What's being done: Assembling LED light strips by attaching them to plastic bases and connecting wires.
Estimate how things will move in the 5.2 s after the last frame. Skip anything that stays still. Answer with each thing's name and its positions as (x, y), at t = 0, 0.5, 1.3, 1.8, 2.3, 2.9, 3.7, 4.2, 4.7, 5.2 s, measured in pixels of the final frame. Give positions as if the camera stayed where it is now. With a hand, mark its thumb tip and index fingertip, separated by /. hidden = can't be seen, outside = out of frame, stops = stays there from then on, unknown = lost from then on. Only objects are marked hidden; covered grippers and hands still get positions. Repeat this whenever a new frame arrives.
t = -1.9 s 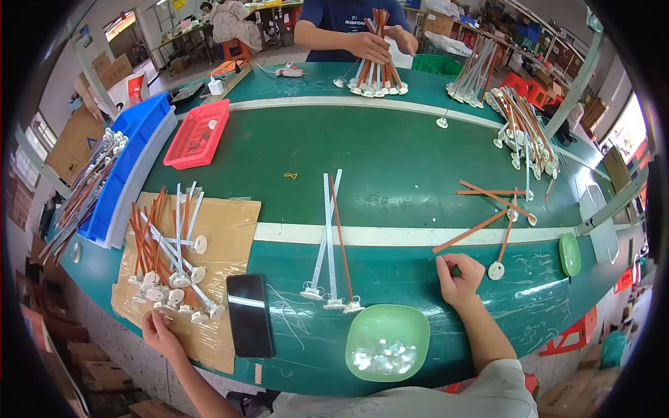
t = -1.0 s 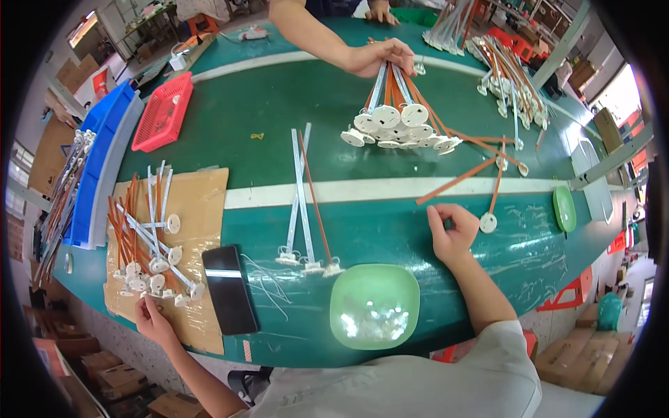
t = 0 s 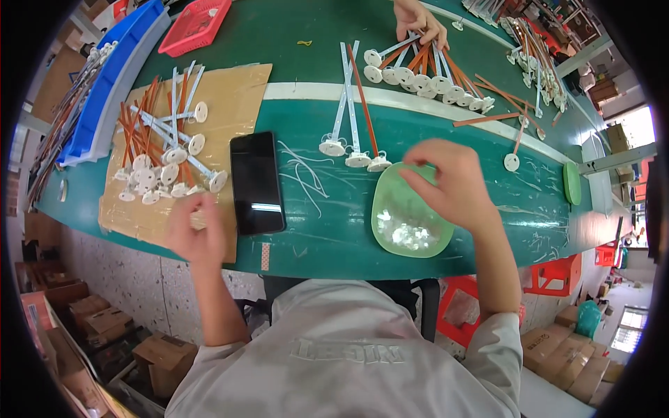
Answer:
LED strip with white round base: (343, 100) (333, 103) (346, 160) (301, 143) (297, 158) (302, 164) (290, 183) (293, 216) (291, 230) (291, 219)
left hand: (205, 195)/(203, 194) (318, 224)/(320, 217) (387, 260)/(387, 212) (377, 232)/(367, 189) (368, 245)/(364, 202) (380, 246)/(371, 202) (380, 244)/(369, 204) (381, 253)/(361, 211) (380, 259)/(360, 220) (372, 270)/(353, 225)
right hand: (410, 172)/(413, 162) (330, 153)/(330, 145) (417, 242)/(411, 228) (410, 223)/(408, 199) (410, 226)/(403, 218) (421, 216)/(422, 203) (423, 213)/(422, 209) (407, 234)/(410, 230) (399, 240)/(402, 239) (388, 257)/(384, 251)

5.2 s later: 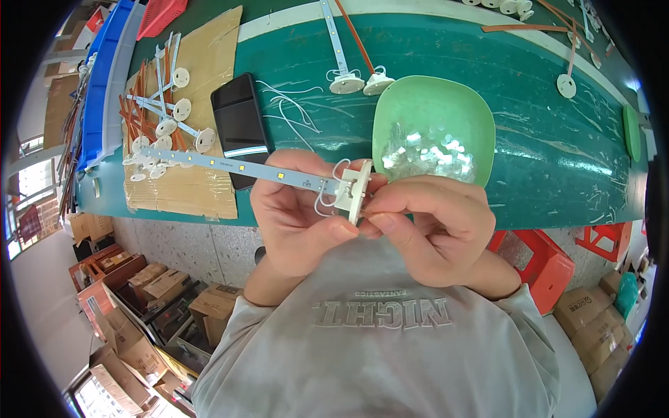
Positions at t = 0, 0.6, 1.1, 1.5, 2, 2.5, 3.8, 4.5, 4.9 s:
LED strip with white round base: (251, 169) (192, 144) (118, 129) hidden hidden hidden hidden hidden hidden
LED strip with white round base: (353, 31) (353, 31) (353, 31) (310, 61) (326, 105) (336, 95) (266, 51) (209, 96) (219, 85)
left hand: (350, 232)/(325, 168) (296, 215)/(253, 129) (141, 146)/(134, 147) (213, 180)/(211, 144) (391, 245)/(406, 180) (366, 243)/(394, 188) (360, 185)/(360, 145) (325, 230)/(318, 194) (333, 237)/(327, 201)
right hand: (383, 210)/(373, 202) (371, 182)/(366, 173) (363, 81)/(354, 71) (374, 169)/(358, 142) (406, 218)/(404, 204) (411, 214)/(408, 206) (429, 161)/(425, 143) (412, 159)/(411, 141) (444, 135)/(451, 126)

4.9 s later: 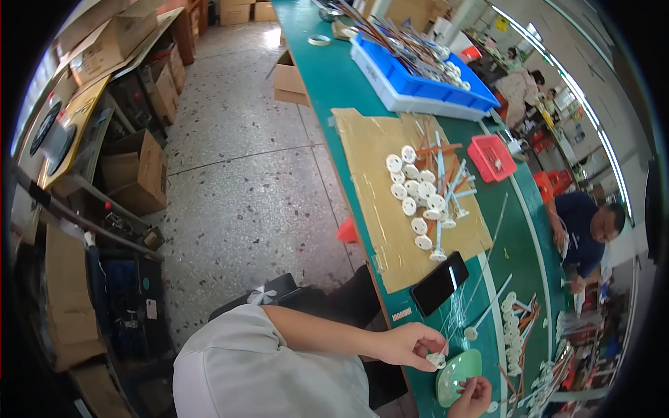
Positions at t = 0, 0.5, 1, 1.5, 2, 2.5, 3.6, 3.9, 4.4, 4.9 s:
LED strip with white round base: (480, 277) (486, 274) (501, 285) (508, 306) (481, 335) (480, 336) (509, 235) (482, 185) hidden hidden
left hand: (430, 369)/(443, 356) (468, 393)/(488, 371) (474, 389)/(497, 369) (462, 398)/(498, 371) (457, 377)/(482, 348) (447, 382)/(469, 360) (467, 266)/(464, 250) (456, 206)/(451, 191) (452, 219)/(457, 204) (455, 99)/(450, 87)
right hand: (475, 377)/(475, 377) (452, 379)/(454, 373) (453, 382)/(461, 375) (454, 379)/(464, 376) (467, 378)/(472, 377) (460, 378)/(467, 376) (475, 410)/(475, 411) (468, 401)/(467, 401) stops

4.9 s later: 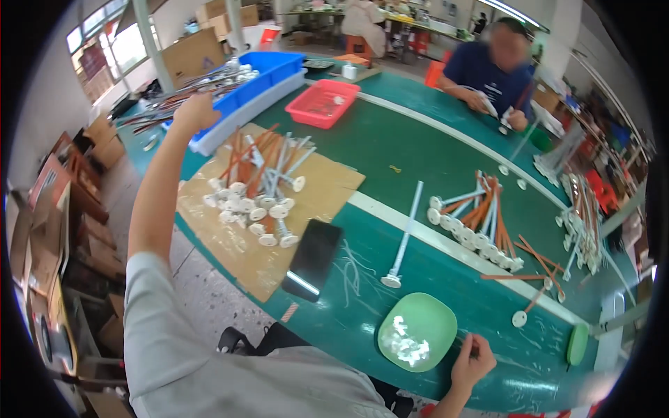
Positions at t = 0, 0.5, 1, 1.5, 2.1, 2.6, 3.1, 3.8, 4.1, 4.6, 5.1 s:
LED strip with white round base: (408, 234) (408, 234) (408, 234) (408, 234) (408, 234) (408, 234) (399, 232) (365, 280) (380, 285) (333, 259) (347, 260)
left hand: (213, 111)/(208, 104) (236, 152)/(246, 143) (262, 170)/(262, 160) (285, 188)/(280, 176) (282, 220)/(287, 208) (273, 229)/(278, 216) (337, 315)/(342, 311) (369, 357)/(382, 333) (363, 361)/(381, 337) (368, 342)/(384, 321) (376, 351)/(392, 332)
right hand: (471, 337)/(472, 337) (469, 335)/(469, 337) (463, 334)/(464, 337) (466, 334)/(468, 336) (463, 331)/(464, 334) (453, 312)/(458, 309) (391, 288)/(390, 280) (398, 361)/(402, 357) (395, 369)/(397, 363) (409, 345)/(409, 332) (407, 342)/(409, 335)

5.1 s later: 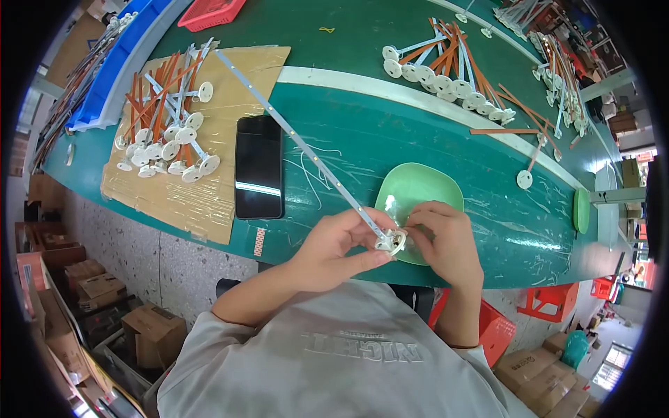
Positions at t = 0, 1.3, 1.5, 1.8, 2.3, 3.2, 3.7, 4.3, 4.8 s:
LED strip with white round base: (305, 148) (344, 251) (343, 257) (332, 249) (330, 268) (296, 251) (144, 116) (152, 97) (152, 97)
left hand: (381, 257)/(394, 227) (381, 287)/(374, 232) (379, 294)/(372, 241) (375, 287)/(371, 234) (380, 309)/(383, 262) (371, 288)/(370, 245) (191, 170)/(176, 132) (132, 124)/(121, 122) (314, 346)/(288, 339)
right hand: (414, 231)/(413, 221) (397, 269)/(412, 262) (391, 282)/(405, 273) (387, 280)/(395, 274) (389, 286)/(398, 283) (384, 268)/(389, 264) (517, 387)/outside (514, 409)/outside (474, 161)/(469, 145)

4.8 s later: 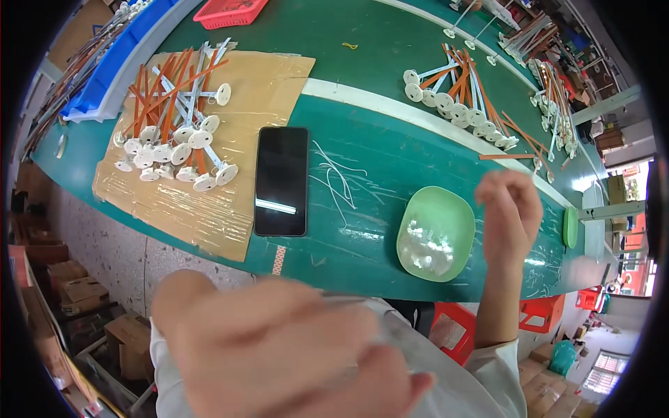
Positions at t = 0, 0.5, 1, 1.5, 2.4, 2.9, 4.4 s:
LED strip with white round base: hidden (486, 96) (450, 168) (384, 216) (318, 209) (320, 200) (373, 239)
left hand: (396, 357)/(398, 351) (372, 305)/(349, 303) (431, 254)/(448, 234) (410, 303)/(407, 261) (378, 294)/(379, 260) (377, 269)/(369, 236) (425, 277)/(422, 217)
right hand: (500, 188)/(495, 174) (482, 124)/(487, 111) (443, 267)/(458, 256) (437, 278)/(444, 271) (437, 250)/(439, 242) (429, 246)/(432, 245) (452, 265)/(453, 260)

